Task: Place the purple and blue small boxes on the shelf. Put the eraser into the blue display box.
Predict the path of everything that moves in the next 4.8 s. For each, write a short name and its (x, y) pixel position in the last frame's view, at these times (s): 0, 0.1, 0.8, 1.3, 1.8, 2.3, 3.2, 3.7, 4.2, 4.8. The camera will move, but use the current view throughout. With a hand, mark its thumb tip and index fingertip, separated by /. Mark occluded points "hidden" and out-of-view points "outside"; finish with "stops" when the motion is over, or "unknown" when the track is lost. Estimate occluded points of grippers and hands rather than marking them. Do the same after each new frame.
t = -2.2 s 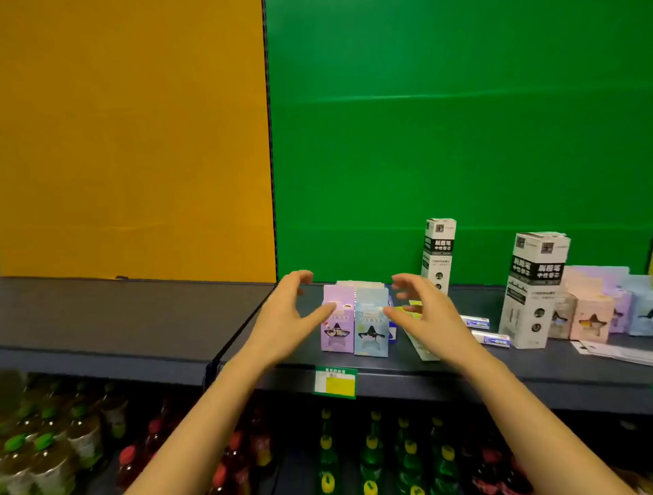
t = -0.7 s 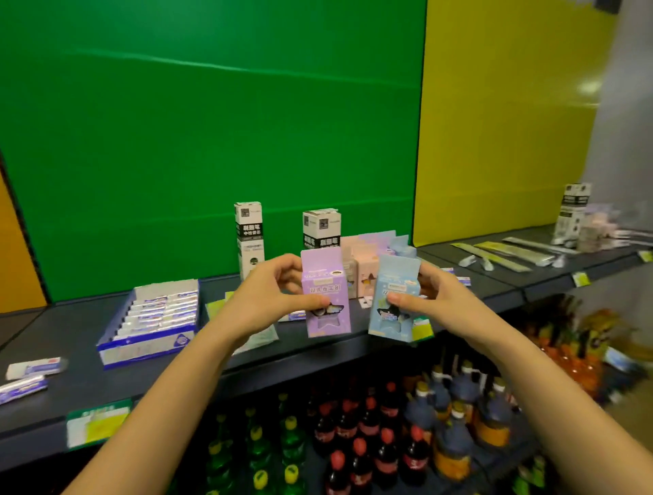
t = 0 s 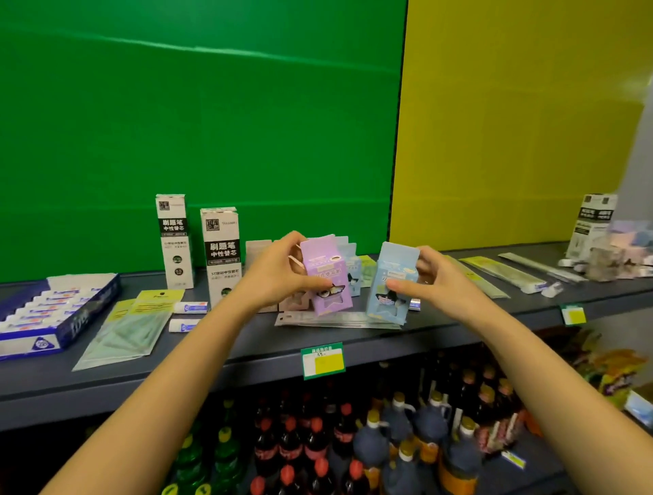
light blue small box: (392, 285) (389, 275) (366, 278) (364, 280) (359, 280) stops
first pair of white erasers: hidden hidden (406, 302) (406, 302) (406, 302) (405, 300) (487, 263) (456, 275) (503, 259) (445, 264)
second pair of white erasers: hidden hidden hidden hidden hidden (396, 286) (414, 271) (423, 263) (439, 275) (355, 282)
left hand: (332, 285)/(315, 258) (338, 280)/(320, 255) (341, 285)/(325, 252) (343, 273)/(324, 256) (337, 268)/(325, 247) (350, 258)/(338, 258) (398, 285)/(396, 281) (427, 265)/(423, 265) (446, 276)/(428, 272) (370, 284)/(355, 283)
right hand: (388, 282)/(392, 256) (386, 274)/(388, 248) (366, 276)/(370, 253) (366, 275)/(368, 253) (363, 273)/(367, 249) (400, 299)/(397, 295) (473, 268)/(472, 267) (457, 276)/(446, 271) (494, 260)/(487, 260) (430, 270)/(424, 269)

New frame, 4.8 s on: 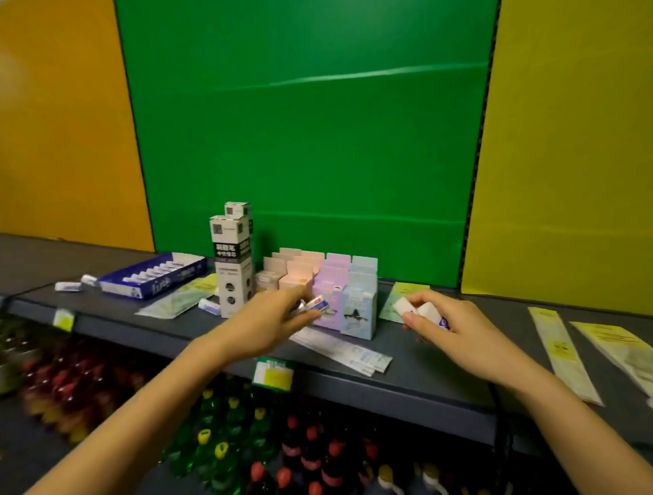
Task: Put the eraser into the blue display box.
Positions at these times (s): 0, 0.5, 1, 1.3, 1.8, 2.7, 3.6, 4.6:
first pair of white erasers: (420, 312) (153, 321) (107, 272) (136, 248) (166, 249) (185, 250) (185, 250) (189, 257)
second pair of white erasers: (313, 304) outside (16, 282) (74, 248) (125, 240) (155, 241) (160, 241) (168, 249)
left hand: (322, 311)/(317, 306) (12, 351)/(16, 353) (26, 285)/(25, 286) (80, 251)/(82, 253) (126, 244)/(131, 245) (153, 246)/(160, 246) (158, 246)/(164, 246) (168, 254)/(172, 253)
right hand: (401, 314)/(395, 311) (141, 324)/(139, 324) (97, 275)/(103, 278) (127, 249)/(134, 254) (160, 252)/(167, 252) (180, 253)/(185, 251) (177, 257)/(185, 252) (186, 262)/(188, 255)

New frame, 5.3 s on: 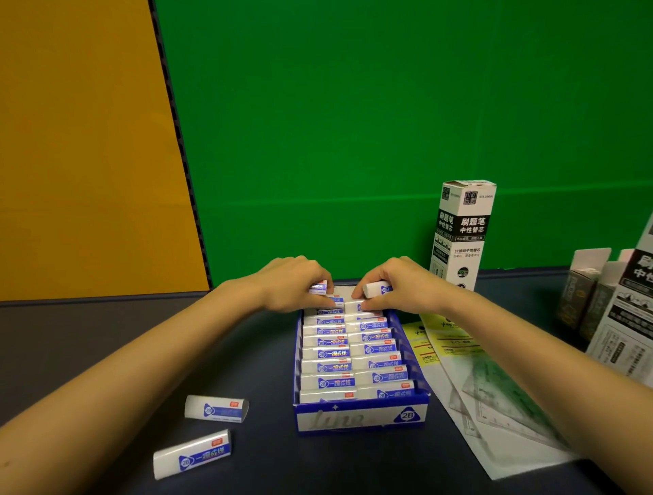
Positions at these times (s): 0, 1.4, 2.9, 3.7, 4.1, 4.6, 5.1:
first pair of white erasers: (370, 296) (373, 295) (358, 308) stops
second pair of white erasers: (323, 294) (317, 297) (305, 295) (318, 298) (328, 309) (333, 312) (327, 311)
left hand: (342, 303)/(326, 295) (328, 311)/(326, 303) (313, 305)/(312, 295) (325, 303)/(331, 289) (336, 311)/(342, 295) (327, 309)/(335, 307) (322, 305)/(329, 298)
right hand: (360, 304)/(351, 295) (362, 306)/(354, 296) (339, 315)/(341, 306) (356, 315)/(345, 304) (356, 313)/(348, 307) (362, 311)/(353, 305) (369, 310)/(357, 309)

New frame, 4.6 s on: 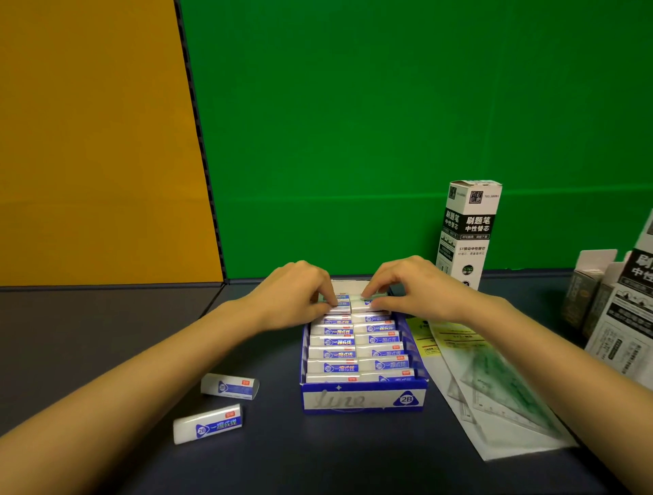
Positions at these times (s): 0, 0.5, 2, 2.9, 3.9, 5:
white eraser in blue sleeve: (207, 424) (207, 424) (190, 344) (328, 303) (332, 308) (338, 317)
white eraser in blue sleeve: (230, 386) (230, 386) (260, 324) (380, 298) (374, 299) (364, 316)
left hand: (334, 301)/(342, 299) (330, 296)/(336, 290) (188, 363)/(213, 330) (331, 306)/(332, 288) (335, 310)/(339, 295) (329, 315)/(337, 313)
right hand: (367, 304)/(359, 297) (374, 302)/(363, 301) (252, 332)/(246, 326) (368, 305)/(370, 293) (368, 299)/(368, 297) (366, 308)/(355, 305)

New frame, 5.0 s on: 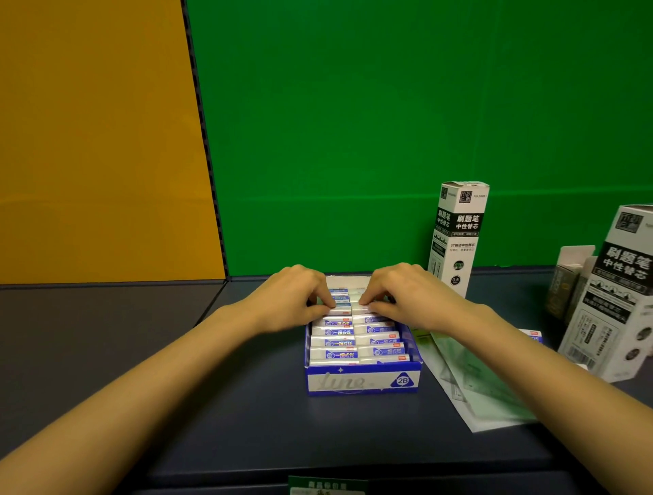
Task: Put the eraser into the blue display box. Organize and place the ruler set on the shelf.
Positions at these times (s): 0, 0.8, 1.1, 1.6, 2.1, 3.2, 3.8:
ruler set packet with yellow header: (482, 378) (482, 378) (482, 378) (498, 357) (508, 346) outside outside
ruler set packet with yellow header: (449, 378) (449, 378) (449, 378) (449, 378) (449, 378) (500, 421) (576, 369)
left hand: (330, 307)/(337, 306) (335, 308)/(339, 307) (346, 287)/(347, 290) (454, 336)/(447, 346) (495, 390)/(473, 389) (560, 447)/(466, 368) (607, 401)/(613, 384)
right hand: (364, 300)/(354, 297) (367, 310)/(357, 301) (406, 271)/(394, 265) (446, 368)/(484, 341) (460, 354)/(479, 316) outside outside

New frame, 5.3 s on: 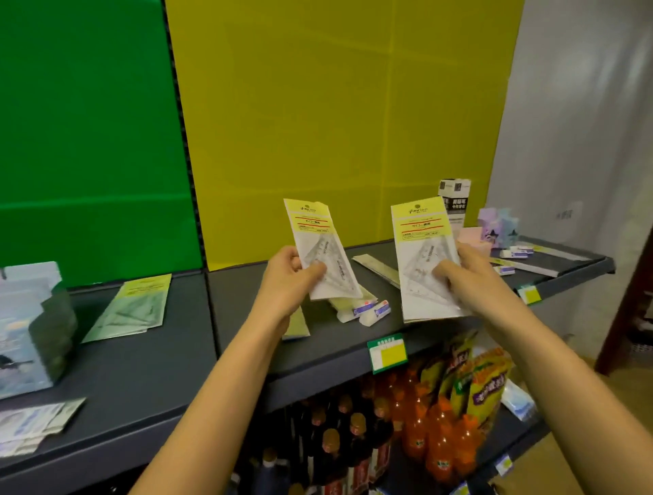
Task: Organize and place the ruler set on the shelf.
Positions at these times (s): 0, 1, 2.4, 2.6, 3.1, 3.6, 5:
ruler set packet with yellow header: (428, 259) (347, 262) (341, 277) stops
ruler set packet with yellow header: (321, 250) (343, 293) (361, 296) (361, 296) (361, 296) hidden hidden
third pair of white erasers: (366, 311) (366, 311) (377, 311) (379, 308) (387, 301) (394, 294) (463, 256)
fourth pair of white erasers: hidden (506, 268) (506, 268) (506, 268) (506, 268) (508, 251) (583, 213)
left hand: (323, 263)/(317, 253) (347, 283)/(336, 288) (385, 305)/(365, 296) (384, 313)/(363, 302) (379, 313)/(360, 303) (407, 298)/(402, 293) (481, 255)/(470, 263)
right hand: (434, 263)/(425, 246) (352, 261)/(352, 251) (416, 273)/(410, 274) (458, 267)/(452, 268) (511, 273)/(501, 261) (504, 253)/(494, 251) (569, 218)/(555, 222)

